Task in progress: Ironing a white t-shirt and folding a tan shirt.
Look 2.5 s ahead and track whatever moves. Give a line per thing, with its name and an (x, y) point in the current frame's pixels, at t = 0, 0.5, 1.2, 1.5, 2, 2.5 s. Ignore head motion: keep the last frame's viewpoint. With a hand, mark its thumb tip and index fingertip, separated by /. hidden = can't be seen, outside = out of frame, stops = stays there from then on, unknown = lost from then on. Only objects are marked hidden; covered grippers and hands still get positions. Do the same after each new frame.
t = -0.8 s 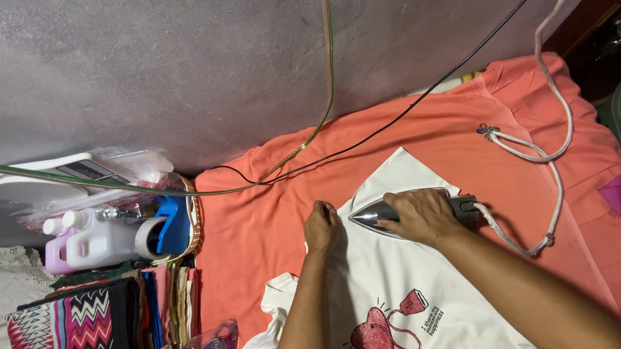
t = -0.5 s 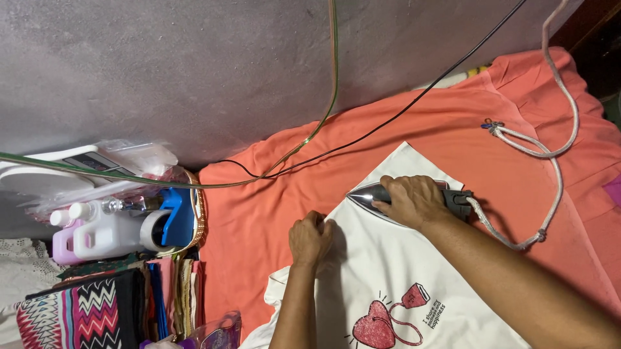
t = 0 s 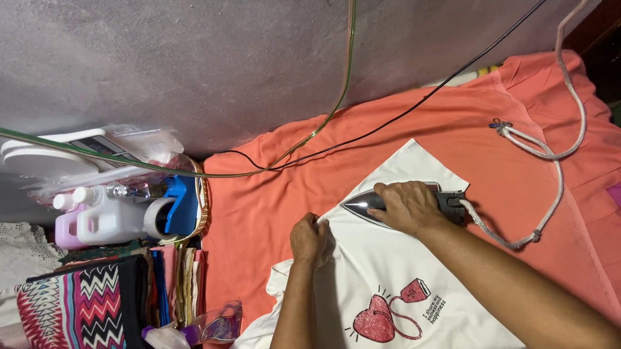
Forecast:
grey clothes iron: (403, 206) (390, 208) (375, 213) (375, 214) (407, 203) (445, 197)
left hand: (325, 222)/(318, 223) (315, 219)/(315, 223) (292, 276)/(281, 282) (284, 264)/(277, 259) (335, 251)/(323, 221) (368, 243)/(346, 212)
right hand: (371, 212)/(384, 196) (359, 224)/(368, 204) (345, 227)/(352, 208) (341, 224)/(351, 204) (374, 196)/(394, 184) (411, 188)/(436, 176)

